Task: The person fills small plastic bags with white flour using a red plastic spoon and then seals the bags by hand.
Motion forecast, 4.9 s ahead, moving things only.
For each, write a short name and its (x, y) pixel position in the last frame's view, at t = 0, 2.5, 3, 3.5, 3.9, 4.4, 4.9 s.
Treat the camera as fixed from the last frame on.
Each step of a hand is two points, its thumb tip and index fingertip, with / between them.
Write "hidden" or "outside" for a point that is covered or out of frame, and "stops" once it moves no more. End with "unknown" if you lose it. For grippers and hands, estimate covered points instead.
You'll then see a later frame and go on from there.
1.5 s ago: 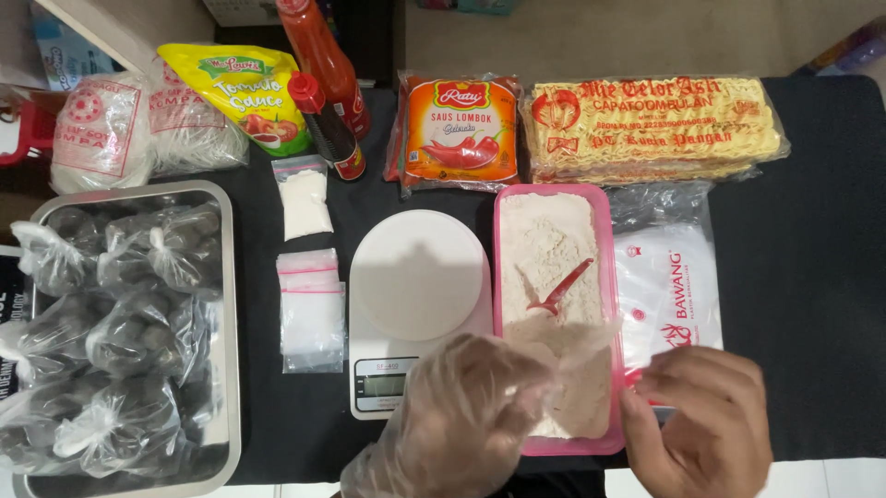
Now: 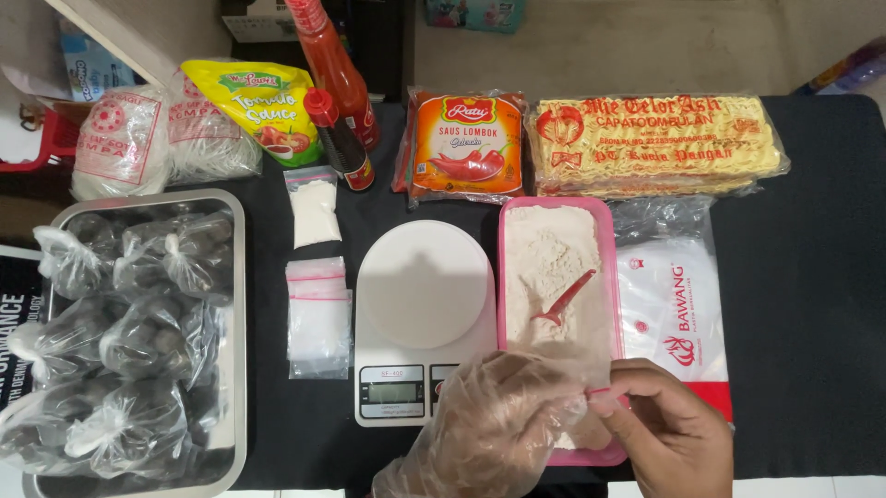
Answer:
red plastic spoon: (566, 297) (566, 297) (566, 297) (566, 297) (566, 297) (566, 297) (589, 293)
small clear zip bag: (592, 376) (571, 386) (589, 430) (585, 421) (585, 422) (603, 422) (683, 335)
right hand: (595, 403)/(598, 392) (562, 494)/(565, 368) (570, 497)/(558, 388) (562, 480)/(553, 379) (568, 485)/(550, 384) (591, 465)/(571, 396) (683, 367)/(663, 295)

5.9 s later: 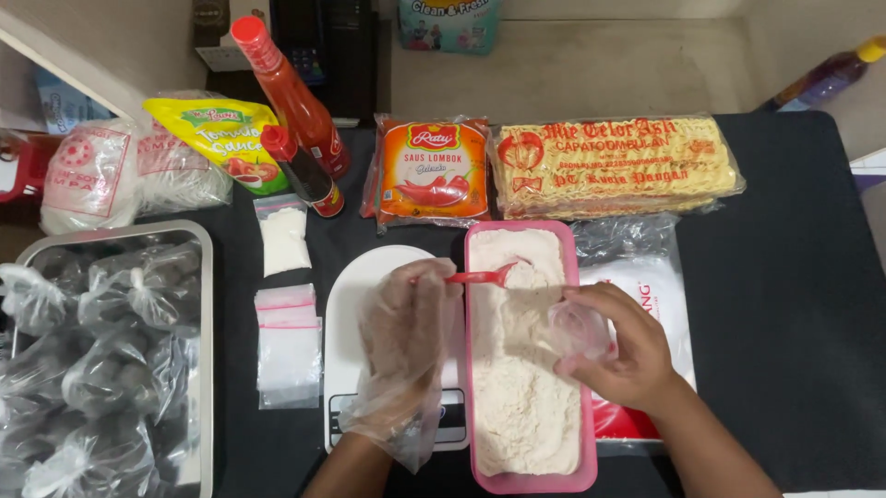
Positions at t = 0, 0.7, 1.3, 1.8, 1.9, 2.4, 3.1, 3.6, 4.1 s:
red plastic spoon: (473, 278) (438, 310) (421, 260) (425, 258) (428, 266) (447, 275) (470, 277) (499, 304) (501, 305)
small clear zip bag: (579, 329) (583, 354) (593, 270) (558, 297) (556, 299) (550, 305) (555, 309) stops
left hand: (427, 272)/(448, 272) (345, 274)/(390, 289) (310, 225)/(366, 238) (319, 220)/(367, 236) (323, 236)/(370, 245) (362, 247)/(405, 262) (401, 252)/(444, 267) (436, 336)/(461, 322) (451, 339)/(476, 317)
right hand: (558, 370)/(571, 295) (570, 398)/(578, 323) (579, 303)/(600, 231) (539, 333)/(559, 262) (535, 333)/(557, 263) (527, 343)/(555, 269) (532, 341)/(557, 275) (531, 346)/(559, 274) (529, 348)/(559, 275)

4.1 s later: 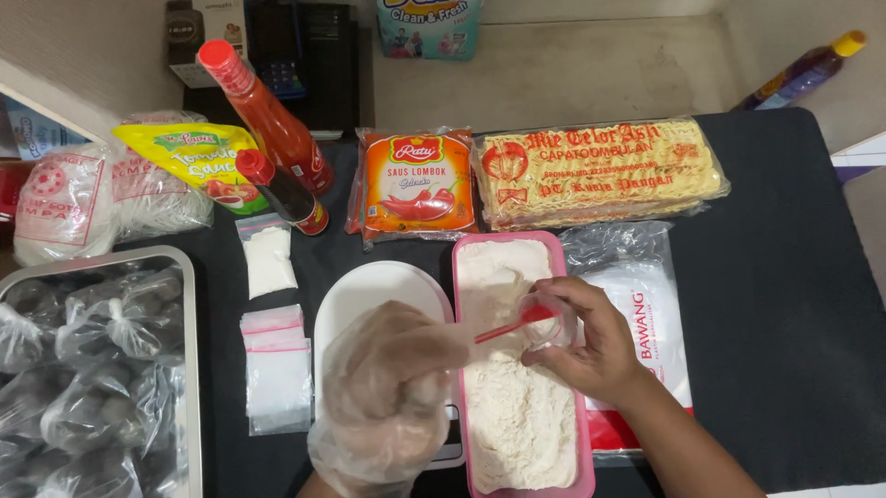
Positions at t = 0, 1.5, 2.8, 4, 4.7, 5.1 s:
small clear zip bag: (548, 321) (532, 341) (535, 341) (542, 345) (542, 358) (543, 359)
left hand: (438, 373)/(465, 345) (518, 336)/(510, 341) (477, 317)/(507, 359) (522, 330)/(521, 347) (515, 351)/(529, 361) (528, 377)/(525, 348)
right hand: (523, 360)/(551, 285) (525, 382)/(528, 297) (568, 356)/(547, 333) (594, 343)/(565, 349) (541, 412)/(515, 315) (544, 408)/(519, 325)

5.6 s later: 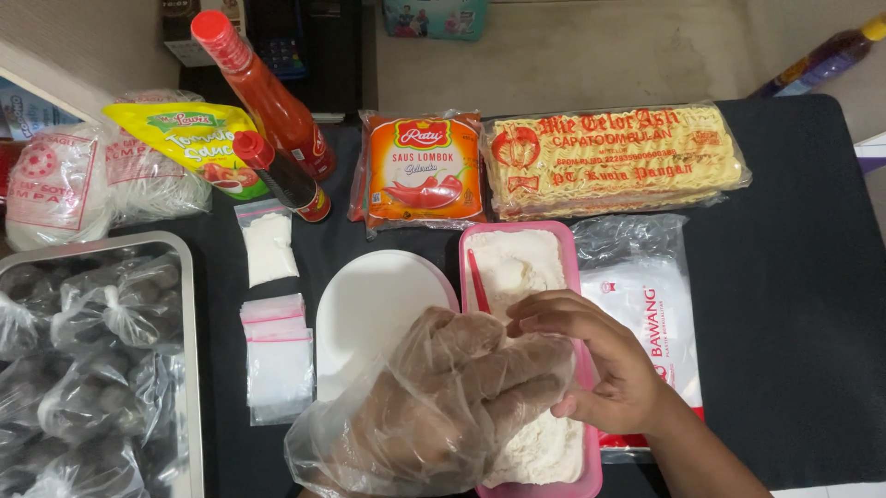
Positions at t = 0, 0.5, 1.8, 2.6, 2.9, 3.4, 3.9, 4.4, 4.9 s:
red plastic spoon: (482, 299) (482, 299) (482, 299) (482, 299) (482, 299) (511, 332) (602, 333) (577, 329) (556, 326)
small clear zip bag: (554, 362) (620, 354) (619, 322) (626, 319) (625, 319) (628, 317) (628, 316) (626, 312) (622, 311)
left hand: (549, 386)/(557, 377) (434, 310)/(427, 288) (470, 246)/(478, 242) (466, 252)/(472, 250) (452, 273)/(463, 264) (474, 263)/(465, 232) (526, 245)/(513, 289) (550, 338)/(545, 330) (541, 354)/(536, 338)
right hand: (556, 409)/(523, 331) (628, 395)/(589, 317) (637, 359)/(613, 283) (642, 357)/(618, 283) (641, 354)/(617, 282) (644, 354)/(618, 279) (638, 353)/(619, 280) (638, 346)/(618, 281) (633, 342)/(612, 280)

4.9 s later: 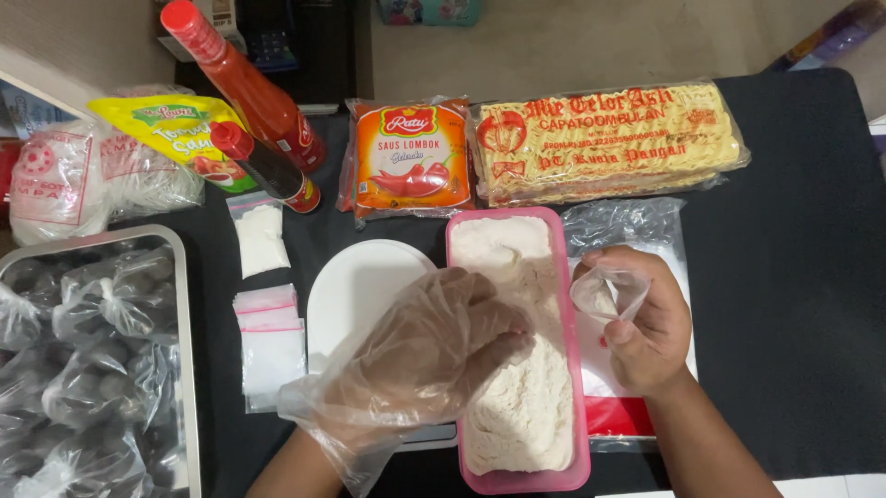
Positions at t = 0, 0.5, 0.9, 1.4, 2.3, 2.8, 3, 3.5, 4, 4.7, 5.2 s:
red plastic spoon: (492, 306) (486, 309) (471, 299) (456, 284) (464, 307) (401, 300) (387, 311) (487, 345) (489, 342) (500, 356) (449, 316)
small clear zip bag: (608, 295) (617, 307) (643, 327) (607, 313) (584, 356) (576, 358) (565, 350) (553, 344) (535, 354) (545, 357) (598, 323)
left hand: (523, 339)/(520, 323) (503, 343)/(509, 333) (454, 339)/(459, 326) (430, 286)/(429, 288) (437, 323)/(462, 323) (322, 294)/(353, 287) (298, 292)/(332, 288) (450, 340)/(466, 347) (442, 362)/(460, 349) (470, 360)/(477, 372) (400, 316)/(400, 295)
right hand: (616, 326)/(599, 264) (624, 339)/(599, 268) (656, 371)/(620, 276) (617, 351)/(595, 278) (564, 410)/(561, 311) (550, 411)/(547, 315) (539, 400)/(541, 309) (523, 391)/(527, 300) (507, 412)/(509, 314) (526, 399)/(517, 320) (618, 356)/(575, 285)

